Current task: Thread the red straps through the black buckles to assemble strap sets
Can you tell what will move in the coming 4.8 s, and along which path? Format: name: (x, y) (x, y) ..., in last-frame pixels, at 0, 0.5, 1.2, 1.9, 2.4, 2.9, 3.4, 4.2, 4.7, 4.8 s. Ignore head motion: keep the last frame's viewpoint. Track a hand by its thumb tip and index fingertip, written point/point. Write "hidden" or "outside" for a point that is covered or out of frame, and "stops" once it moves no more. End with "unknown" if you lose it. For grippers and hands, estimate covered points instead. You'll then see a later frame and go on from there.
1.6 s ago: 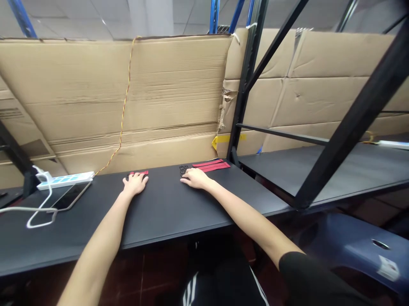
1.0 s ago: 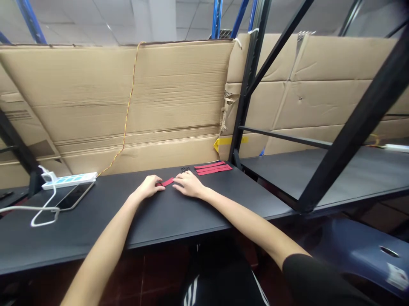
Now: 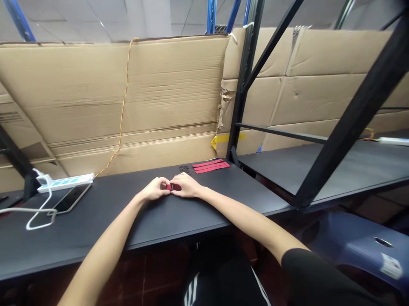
red strap: (174, 187) (165, 187) (171, 186) (192, 185) (196, 185) (205, 175) (215, 171) stops
black slider buckle: (171, 187) (169, 187) (170, 186) (163, 184) (159, 183) (163, 185) (165, 186) (176, 185) (186, 179) (186, 179)
black loop buckle: hidden hidden hidden hidden hidden hidden (162, 185) (175, 186) hidden hidden
left hand: (171, 193)/(169, 191) (162, 177)/(158, 181) (172, 191)/(171, 190) (158, 188)/(155, 187) (164, 189)/(163, 184) (169, 191)/(167, 185) (164, 189)/(165, 185) (168, 191)/(165, 188) (168, 189)/(165, 189) (166, 186)/(163, 188)
right hand: (172, 192)/(171, 188) (171, 192)/(172, 188) (175, 188)/(172, 187) (200, 179)/(203, 176) (193, 186)/(203, 183) (203, 174)/(209, 174) (182, 174)/(184, 174) (183, 187)/(177, 188) (192, 180)/(187, 181) (189, 178)/(184, 179)

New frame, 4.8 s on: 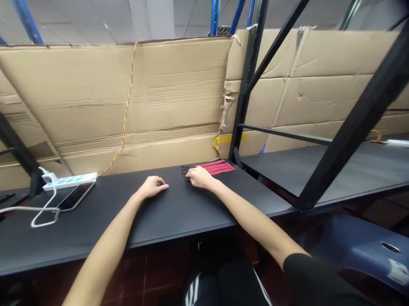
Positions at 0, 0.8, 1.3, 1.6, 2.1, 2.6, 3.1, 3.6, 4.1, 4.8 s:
right hand: (191, 179)/(186, 179) (169, 197)/(167, 184) stops

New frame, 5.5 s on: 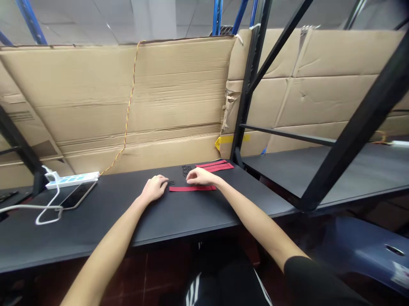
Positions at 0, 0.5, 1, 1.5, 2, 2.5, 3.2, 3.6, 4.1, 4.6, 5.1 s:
red strap: (192, 188) (191, 200) (189, 200) (178, 199) (171, 198) (174, 182) (159, 189) (155, 194) (174, 182) stops
black slider buckle: (172, 182) (172, 182) (177, 182) (181, 183) (183, 179) (180, 181) (179, 182) (178, 183) (177, 182) stops
left hand: (168, 184)/(170, 182) (173, 192)/(175, 192) (188, 201)/(188, 201) (185, 200)/(186, 200) (180, 197)/(181, 197) (172, 180)/(172, 186) (175, 179)/(176, 182) (177, 184)/(176, 184) (175, 182)/(175, 182) (178, 184)/(174, 181) (178, 186)/(177, 179)
right hand: (188, 185)/(188, 184) (182, 191)/(188, 192) unknown

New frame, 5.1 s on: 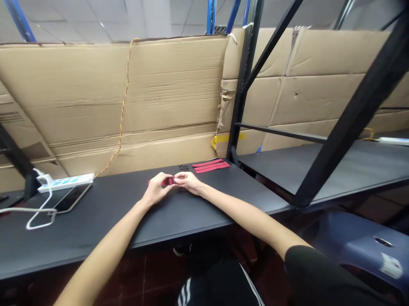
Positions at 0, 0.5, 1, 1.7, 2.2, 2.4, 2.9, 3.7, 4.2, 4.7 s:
red strap: (169, 181) (163, 184) (166, 192) (168, 198) (170, 197) (170, 184) (172, 180) (169, 185) (165, 186) (173, 181)
left hand: (175, 186)/(174, 179) (172, 186)/(172, 177) (160, 183)/(163, 178) (160, 188)/(155, 187) (160, 187)/(159, 186) (161, 183)/(162, 183) (163, 182)/(166, 178) (168, 187)/(170, 181) (152, 176)/(153, 176) (170, 182)/(169, 181)
right hand: (175, 182)/(175, 179) (174, 182)/(173, 179) (180, 181)/(180, 180) (167, 199)/(166, 197) (168, 200)/(167, 196) (170, 185)/(169, 185) (174, 180)/(174, 183) (172, 185)/(172, 187) unknown

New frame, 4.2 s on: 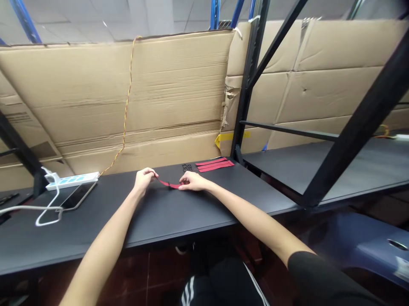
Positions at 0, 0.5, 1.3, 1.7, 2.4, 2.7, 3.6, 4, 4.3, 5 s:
red strap: (169, 184) (176, 180) (177, 180) (175, 180) (170, 180) (174, 177) (143, 176) stops
black slider buckle: hidden (180, 179) (176, 180) (176, 180) (173, 179) (168, 180) (144, 178) (135, 177) stops
black loop buckle: (169, 185) hidden hidden hidden hidden (162, 182) (140, 180) (131, 179) stops
red strap: (217, 167) (217, 167) (217, 167) (217, 167) (217, 167) (217, 167) (217, 167) (220, 165) (218, 176) (172, 193)
black slider buckle: hidden hidden hidden hidden hidden hidden (191, 174) (179, 184) stops
left hand: (155, 175)/(156, 175) (173, 181)/(172, 180) (175, 182)/(173, 182) (175, 182)/(171, 182) (177, 185)/(176, 177) (169, 184)/(169, 178) (139, 179)/(139, 180) (163, 180)/(163, 176) (170, 185)/(172, 181) (171, 185)/(173, 184)

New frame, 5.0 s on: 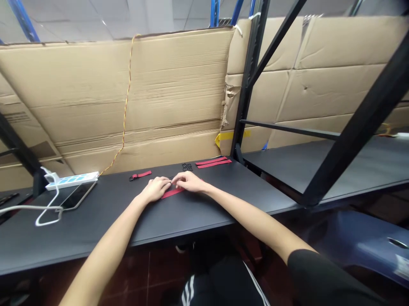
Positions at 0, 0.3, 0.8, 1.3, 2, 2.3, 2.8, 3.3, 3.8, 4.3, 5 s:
red strap: (173, 192) (180, 192) (181, 193) (159, 195) (159, 189) (171, 184) (174, 183) (173, 181) (172, 178) (171, 178) (167, 182)
left hand: (171, 185)/(174, 183) (177, 193)/(183, 192) (180, 195)/(181, 194) (176, 191)/(176, 190) (174, 184)/(174, 186) (176, 184)/(176, 186) (177, 181)/(177, 179) (174, 178)/(175, 176) (176, 180)/(174, 176) (177, 183)/(175, 177) (177, 185)/(175, 180)
right hand: (181, 184)/(173, 186) (181, 180)/(175, 180) (182, 182)/(179, 183) (185, 183)/(184, 181) (179, 182)/(180, 178) (178, 182)/(179, 180) (179, 183)/(178, 180) (177, 180)/(175, 177) (177, 182)/(174, 179) (178, 179)/(178, 177) (177, 181)/(177, 179)

